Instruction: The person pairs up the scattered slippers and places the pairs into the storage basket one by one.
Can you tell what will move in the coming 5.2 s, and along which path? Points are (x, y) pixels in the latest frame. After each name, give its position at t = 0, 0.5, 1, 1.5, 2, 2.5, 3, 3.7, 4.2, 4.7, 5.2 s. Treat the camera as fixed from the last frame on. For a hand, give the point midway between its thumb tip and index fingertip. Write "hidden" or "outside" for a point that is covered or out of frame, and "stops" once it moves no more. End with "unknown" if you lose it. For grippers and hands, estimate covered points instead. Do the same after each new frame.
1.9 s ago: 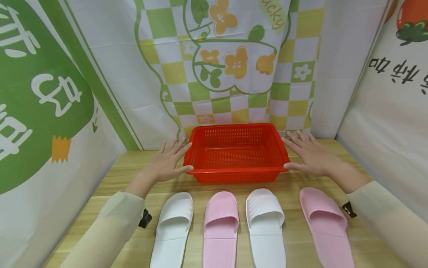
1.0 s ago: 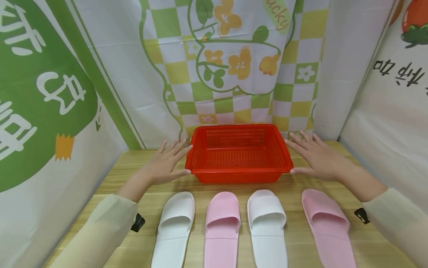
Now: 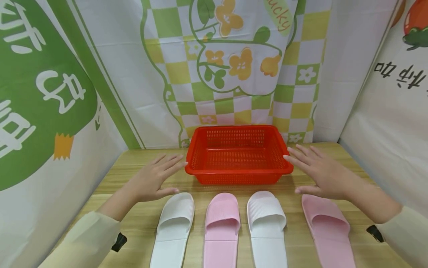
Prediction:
left hand: (179, 176) (176, 192) (176, 207) (179, 213) (182, 214) (183, 211) (183, 210) stops
right hand: (282, 172) (277, 191) (273, 203) (267, 202) (262, 208) (260, 214) (260, 218) stops

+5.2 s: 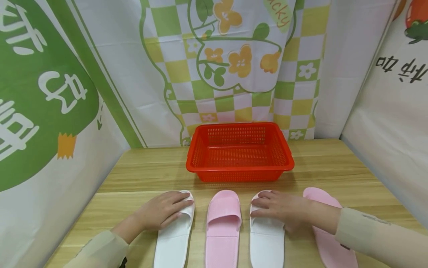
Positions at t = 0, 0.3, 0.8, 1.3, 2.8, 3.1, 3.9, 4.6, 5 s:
white slipper: (175, 232) (176, 230) (178, 228) (185, 226) (209, 210) (211, 206) (214, 204) stops
white slipper: (267, 230) (268, 228) (270, 225) (270, 219) (260, 198) (255, 196) (250, 192) (249, 187) (245, 185)
left hand: (183, 206) (183, 203) (184, 200) (188, 197) (199, 176) (201, 173) (204, 170) (203, 166) (204, 165)
right hand: (261, 216) (263, 211) (267, 208) (266, 206) (260, 189) (256, 188) (252, 188) (253, 183) (248, 183)

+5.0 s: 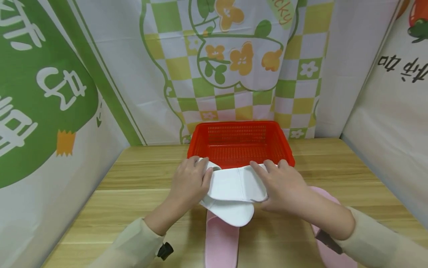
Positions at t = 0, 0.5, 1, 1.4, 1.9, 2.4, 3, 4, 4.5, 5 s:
white slipper: (215, 201) (216, 202) (215, 202) (214, 201) (215, 199) (215, 193) (213, 186) (214, 179) (214, 178) (215, 175)
white slipper: (245, 184) (244, 184) (240, 184) (238, 184) (237, 182) (234, 179) (233, 177) stops
left hand: (204, 164) (205, 165) (204, 165) (203, 164) (205, 163) (203, 160) (203, 159) (202, 158) (203, 157) (205, 154)
right hand: (249, 182) (245, 183) (245, 183) (243, 183) (240, 181) (236, 179) (232, 177) (226, 177) (226, 177) (227, 174)

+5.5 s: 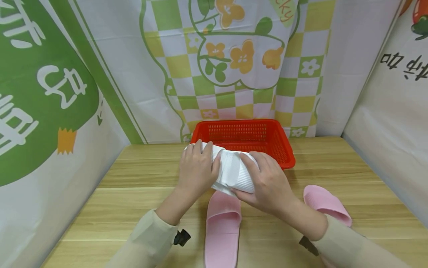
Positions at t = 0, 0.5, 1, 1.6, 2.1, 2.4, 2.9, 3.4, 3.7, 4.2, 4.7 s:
white slipper: (218, 172) (218, 172) (217, 170) (219, 168) (221, 166) stops
left hand: (209, 149) (208, 151) (207, 151) (208, 152) (211, 155) stops
right hand: (231, 171) (232, 171) (229, 170) (226, 170) stops

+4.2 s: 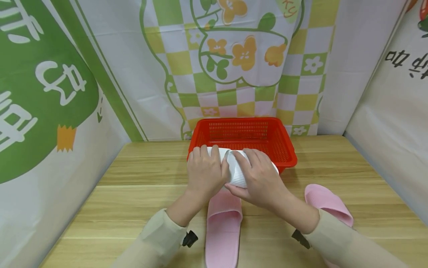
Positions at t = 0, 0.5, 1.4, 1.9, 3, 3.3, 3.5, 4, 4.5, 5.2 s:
white slipper: (225, 166) (225, 164) (230, 158) (236, 152) (236, 140) (236, 140) (235, 140) (233, 141) stops
white slipper: (238, 167) (239, 166) (246, 158) (251, 151) (250, 138) (250, 138) (248, 138) (245, 139) (245, 139) (242, 140)
left hand: (213, 156) (213, 155) (215, 150) (208, 152) (195, 158) (193, 157) (192, 157) unknown
right hand: (224, 167) (226, 167) (236, 157) (243, 151) (239, 138) (238, 137) (237, 138) (234, 137) (233, 138) (229, 138)

